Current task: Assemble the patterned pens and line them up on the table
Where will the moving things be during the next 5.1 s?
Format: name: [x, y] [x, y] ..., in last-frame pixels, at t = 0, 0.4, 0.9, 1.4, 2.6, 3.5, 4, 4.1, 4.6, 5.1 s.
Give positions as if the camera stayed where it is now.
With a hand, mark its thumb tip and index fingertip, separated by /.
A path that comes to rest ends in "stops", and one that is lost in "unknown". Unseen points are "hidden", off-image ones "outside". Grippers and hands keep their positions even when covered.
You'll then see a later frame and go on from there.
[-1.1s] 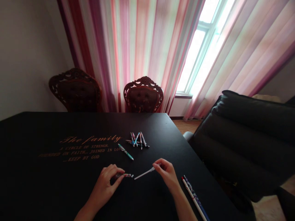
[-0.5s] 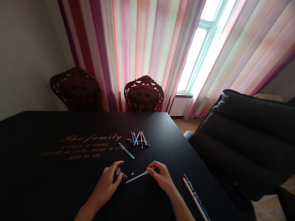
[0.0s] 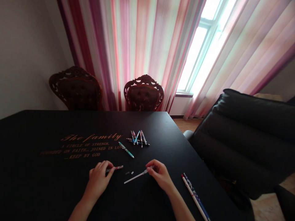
red and white patterned pen barrel: [114, 168] [119, 169] [120, 169] [118, 171] [115, 165] [116, 164] [120, 171] [120, 171] [115, 163] [115, 165]
translucent pen grip section: [148, 170] [148, 168] [146, 170] [138, 175] hidden [145, 168] [145, 168] [145, 168] [145, 168] hidden
white pen refill: [134, 178] [131, 179] [127, 179] [123, 181] [116, 189] [116, 189] [116, 189] [116, 189] [114, 191] [131, 163]
small dark pen plunger: [127, 173] [127, 173] [127, 173] [127, 173] [126, 162] hidden hidden hidden hidden hidden
left hand: [115, 166]/[114, 168] [126, 184]/[125, 183] [122, 183]/[121, 182] [116, 187]/[115, 186] [116, 166]/[117, 166] [117, 165]/[119, 166] [123, 170]/[124, 173] [123, 170]/[124, 173] [116, 164]/[118, 165] [116, 165]/[117, 166]
right hand: [147, 169]/[147, 169] [149, 170]/[147, 168] [148, 171]/[146, 171] [140, 176]/[139, 177] [130, 164]/[127, 165] [130, 170]/[128, 172] [129, 166]/[127, 167] [128, 166]/[127, 168] [122, 185]/[122, 180] [138, 164]/[136, 167]

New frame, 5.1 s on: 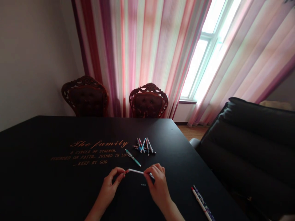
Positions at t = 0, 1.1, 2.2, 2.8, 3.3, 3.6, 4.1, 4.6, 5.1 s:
red and white patterned pen barrel: [124, 173] [127, 175] [128, 176] [128, 177] [130, 179] [131, 181] [130, 182] stops
translucent pen grip section: hidden hidden [152, 178] [150, 169] [141, 177] [140, 178] [140, 181] [141, 183] [143, 182]
left hand: [125, 173]/[125, 174] [128, 175]/[128, 177] [128, 176]/[129, 177] [130, 177]/[130, 179] [131, 180]/[132, 180] [133, 181]/[133, 182] [134, 181]/[135, 183] [135, 183]/[136, 184] [136, 183]/[135, 184]
right hand: [147, 173]/[146, 176] [148, 166]/[147, 168] [156, 179]/[154, 178] [154, 169]/[152, 168] [144, 176]/[143, 176] [143, 175]/[144, 178] [143, 179]/[144, 184] [144, 178]/[146, 189] [143, 182]/[144, 184]

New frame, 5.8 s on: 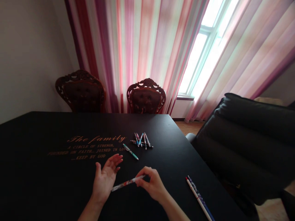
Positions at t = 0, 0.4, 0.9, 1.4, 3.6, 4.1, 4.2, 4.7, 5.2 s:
red and white patterned pen barrel: [124, 184] [125, 188] [156, 171] [199, 187] hidden hidden hidden [197, 186] [197, 186]
translucent pen grip section: [139, 178] [140, 182] [172, 178] [211, 206] hidden hidden hidden hidden hidden
translucent grey pen grip section: hidden hidden hidden hidden hidden hidden hidden [143, 175] [158, 168]
left hand: [100, 160]/[118, 155] [107, 160]/[123, 159] [106, 158]/[118, 158] [113, 158]/[121, 159] unknown
right hand: [134, 180]/[137, 180] [133, 185]/[135, 185] [168, 178]/[169, 179] [211, 203]/[213, 204] unknown

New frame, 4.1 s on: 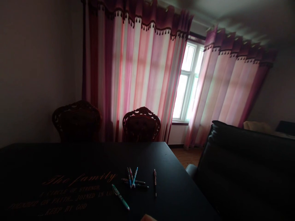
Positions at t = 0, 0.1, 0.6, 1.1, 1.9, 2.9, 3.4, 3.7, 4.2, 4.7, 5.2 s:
grey and orange patterned pen barrel: hidden hidden outside outside outside [103, 213] [102, 217] outside outside [105, 218] outside
translucent grey pen grip section: hidden hidden outside outside outside outside [145, 217] stops
small dark pen plunger: hidden hidden hidden hidden hidden outside outside [115, 214] [115, 216] hidden hidden

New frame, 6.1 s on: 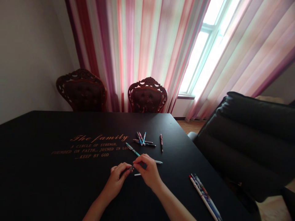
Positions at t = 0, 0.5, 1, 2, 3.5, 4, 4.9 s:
translucent grey pen grip section: [158, 162] [158, 162] [157, 161] [155, 160] [148, 164] [149, 163] [149, 161]
white pen refill: [138, 175] [143, 174] [141, 166] [140, 163] [141, 168] stops
left hand: [132, 170]/[134, 171] [129, 168]/[132, 167] [131, 171]/[133, 171] [131, 170]/[134, 171] [133, 173]/[137, 168] stops
right hand: [135, 164]/[134, 165] [146, 173]/[144, 172] [149, 163]/[147, 167] [158, 160]/[157, 161] [149, 164]/[148, 162] [151, 162]/[151, 160] [152, 162]/[152, 160]

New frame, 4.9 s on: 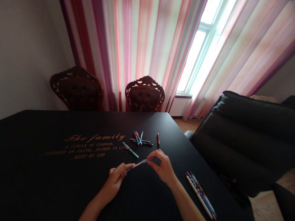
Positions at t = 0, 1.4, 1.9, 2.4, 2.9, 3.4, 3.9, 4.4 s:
grey and orange patterned pen barrel: [129, 169] [132, 174] [131, 174] [132, 173] [122, 186] [129, 168] [128, 166] [127, 166]
translucent grey pen grip section: [145, 161] [144, 171] [144, 172] [143, 172] [138, 179] [144, 170] stops
left hand: [126, 173]/[133, 166] [131, 176]/[136, 173] [132, 177]/[136, 174] [130, 174]/[135, 168] [109, 159]/[122, 157] [120, 162]/[128, 161] [122, 164]/[129, 163] [119, 163]/[128, 164]
right hand: [148, 161]/[148, 160] [142, 171]/[143, 174] [141, 172]/[142, 172] [141, 172]/[142, 174] [134, 182]/[135, 182] [143, 170]/[142, 172] [142, 169]/[142, 170] [142, 168]/[142, 169]

